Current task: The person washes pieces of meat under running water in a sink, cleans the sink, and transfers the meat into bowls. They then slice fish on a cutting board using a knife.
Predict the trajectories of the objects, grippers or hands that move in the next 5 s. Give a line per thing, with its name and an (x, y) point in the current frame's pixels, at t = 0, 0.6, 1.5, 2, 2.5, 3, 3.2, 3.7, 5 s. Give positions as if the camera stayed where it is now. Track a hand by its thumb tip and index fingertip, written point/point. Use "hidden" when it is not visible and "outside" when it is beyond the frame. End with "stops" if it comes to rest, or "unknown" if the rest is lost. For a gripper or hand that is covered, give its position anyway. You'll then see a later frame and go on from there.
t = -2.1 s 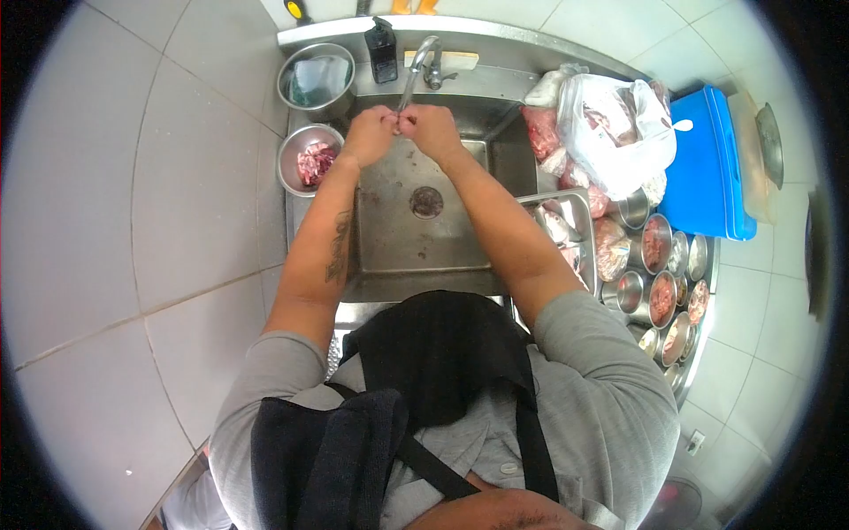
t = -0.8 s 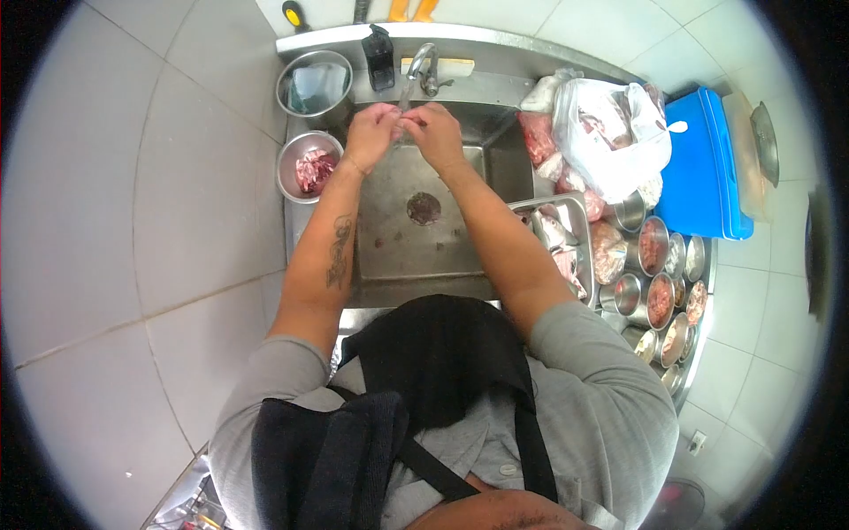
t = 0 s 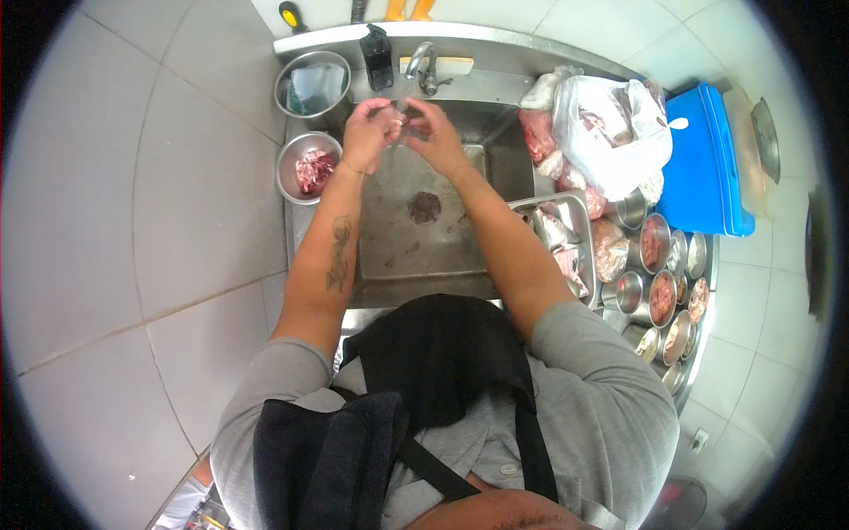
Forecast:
pink piece of fish innards: (397, 121) (400, 128) (401, 120) (308, 141) (306, 172) stops
left hand: (387, 110)/(393, 107) (386, 115)/(396, 114) (394, 110)/(401, 108) (317, 147)/(313, 148) (338, 249)/(331, 246) (333, 245)/(330, 241) (333, 246)/(330, 242) (331, 246)/(329, 242) (398, 189)/(396, 186)
right hand: (415, 118)/(416, 109) (404, 114)/(400, 124) (434, 128)/(434, 124) (448, 234)/(450, 226) (444, 253)/(451, 249) (443, 267)/(447, 265) (444, 272)/(446, 271) (389, 173)/(381, 176) (405, 179)/(400, 175)

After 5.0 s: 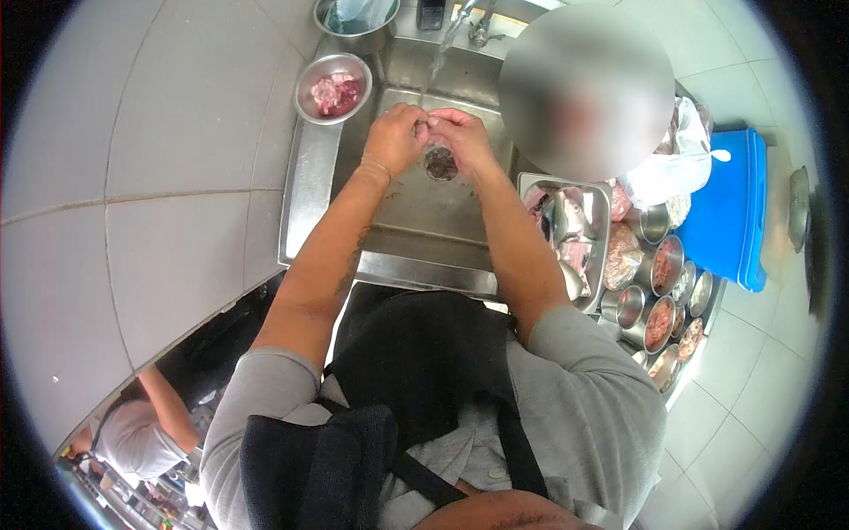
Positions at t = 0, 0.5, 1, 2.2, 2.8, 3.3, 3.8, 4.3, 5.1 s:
small pink meat scrap: (427, 125) (444, 122) (382, 66) hidden hidden hidden hidden hidden hidden
stringy red and pink fish innards: (440, 163) (440, 163) (440, 163) (439, 168) (439, 136) (434, 83) (455, 58) (461, 57) (449, 63)
left hand: (423, 125)/(422, 121) (396, 135)/(394, 135) (365, 142)/(371, 137) (337, 164)/(342, 156) (343, 167)/(345, 161) (425, 81)/(434, 66) (458, 47)/(459, 51) (453, 49)/(455, 47) (445, 54)/(448, 51)
right hand: (433, 118)/(428, 113) (438, 117)/(433, 113) (385, 59)/(382, 54) (442, 169)/(444, 170) (444, 130)/(439, 129) (436, 64)/(430, 74) (455, 63)/(458, 47) (479, 60)/(472, 55) (476, 53)/(469, 46)

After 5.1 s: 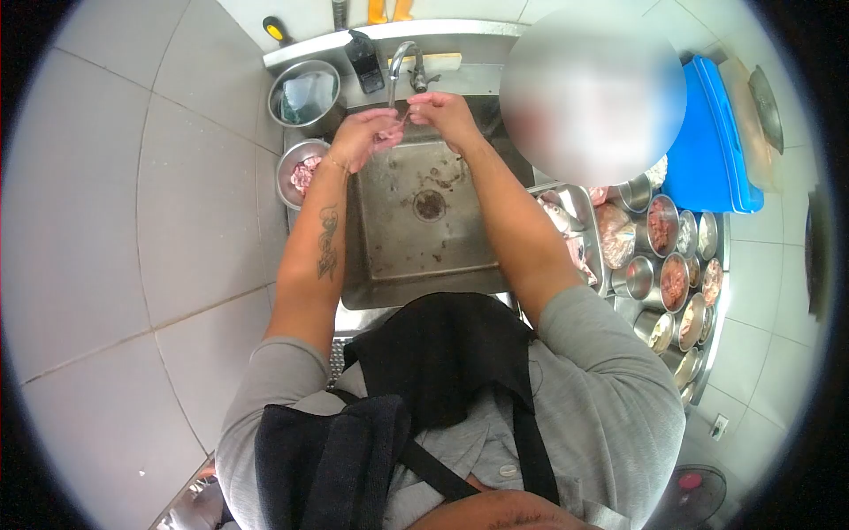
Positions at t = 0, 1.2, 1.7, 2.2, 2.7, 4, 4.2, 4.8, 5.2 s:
right hand: (417, 107)/(409, 101) (407, 114)/(399, 107) (399, 114)/(394, 104) (396, 125)/(399, 122) (432, 106)/(426, 101) (399, 125)/(400, 115) (401, 120)/(398, 113) (399, 125)/(399, 116) (401, 122)/(394, 110)

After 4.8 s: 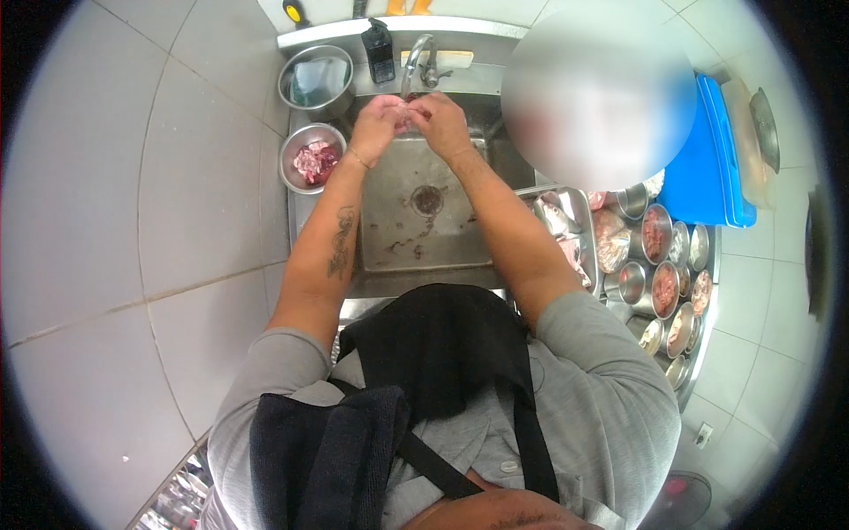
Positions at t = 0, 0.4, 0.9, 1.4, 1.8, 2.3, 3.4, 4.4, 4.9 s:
stringy red and pink fish innards: (403, 115) (411, 111) (405, 108) (403, 112) (326, 138) (314, 163) stops
clump of dark fish scraps: (426, 199) (426, 199) (426, 199) (426, 199) (426, 199) (425, 198) (421, 196) (440, 145) (441, 187)
left hand: (402, 108)/(405, 104) (398, 103)/(406, 98) (393, 106)/(402, 107) (399, 110)/(403, 107) (341, 140)/(338, 135) (338, 223)/(331, 222) (339, 225)/(333, 221) (406, 108)/(410, 107) (419, 125)/(416, 117)
right hand: (411, 114)/(412, 106) (414, 112)/(407, 100) (406, 99)/(399, 103) (421, 115)/(413, 108) (451, 199)/(447, 192) (429, 213)/(432, 197) (425, 196)/(424, 192) (449, 145)/(437, 133) (441, 180)/(438, 168)

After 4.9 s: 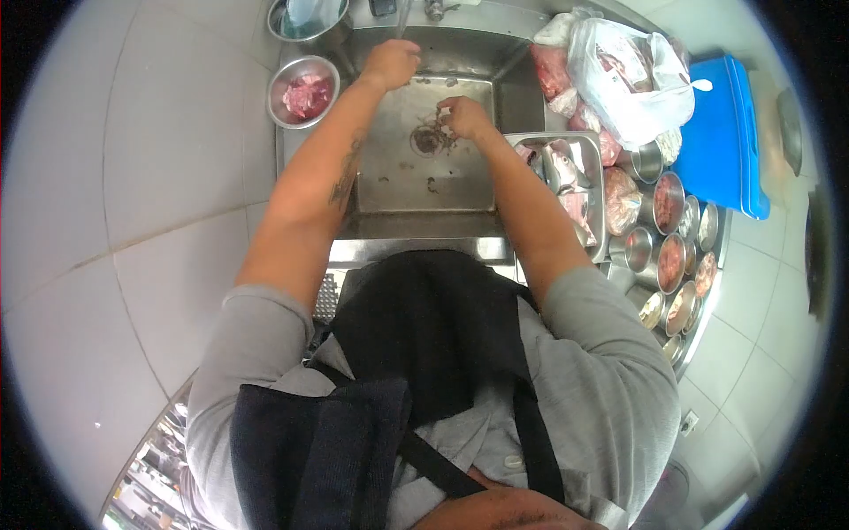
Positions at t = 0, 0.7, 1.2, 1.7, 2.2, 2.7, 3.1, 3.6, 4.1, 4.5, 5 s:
clump of dark fish scraps: (442, 123) (420, 130) (423, 135) (423, 136) (427, 146) (459, 158) (614, 363) (517, 414) hidden hidden hidden
left hand: (420, 57)/(418, 49) (378, 126)/(386, 105) (333, 169)/(341, 158) (333, 166)/(341, 156) (333, 168)/(341, 159) (339, 178)/(346, 169) (332, 187)/(342, 169) (324, 198)/(324, 186) (312, 206)/(320, 189) (336, 190)/(338, 173) (330, 186)/(333, 171)
right hand: (442, 117)/(440, 104) (370, 38)/(368, 43) (426, 142)/(434, 126) (414, 149)/(419, 133) (424, 150)/(425, 146) (462, 157)/(460, 149) (613, 386)/(619, 374) (529, 416)/(529, 416) (540, 396)/(542, 392) (482, 208)/(478, 183) (382, 83)/(389, 73)

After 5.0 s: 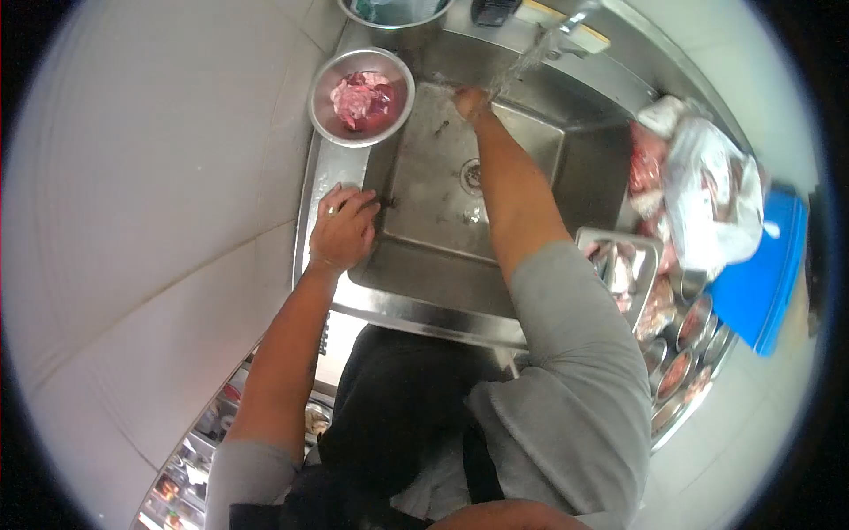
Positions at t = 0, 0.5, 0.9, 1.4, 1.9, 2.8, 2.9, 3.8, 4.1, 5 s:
small bunch of dark fish scraps: hidden (479, 176) (474, 174) (476, 178) (473, 179) (514, 467) (496, 465) hidden hidden hidden
left hand: (366, 224)/(374, 207) (366, 216)/(377, 200) (367, 218)/(376, 202) (365, 222)/(372, 204) (368, 225)/(374, 208) (365, 198)/(371, 183) (362, 194)/(368, 179) (373, 231)/(381, 215) (369, 228)/(378, 213) (368, 222)/(377, 206)
right hand: (450, 98)/(459, 88) (421, 149)/(424, 138) (474, 173)/(482, 167) (467, 181)/(469, 175) (468, 181)/(467, 176) (514, 471)/(512, 473) (497, 464)/(499, 465) (529, 387)/(528, 382) (453, 137)/(457, 124) (480, 170)/(484, 173)

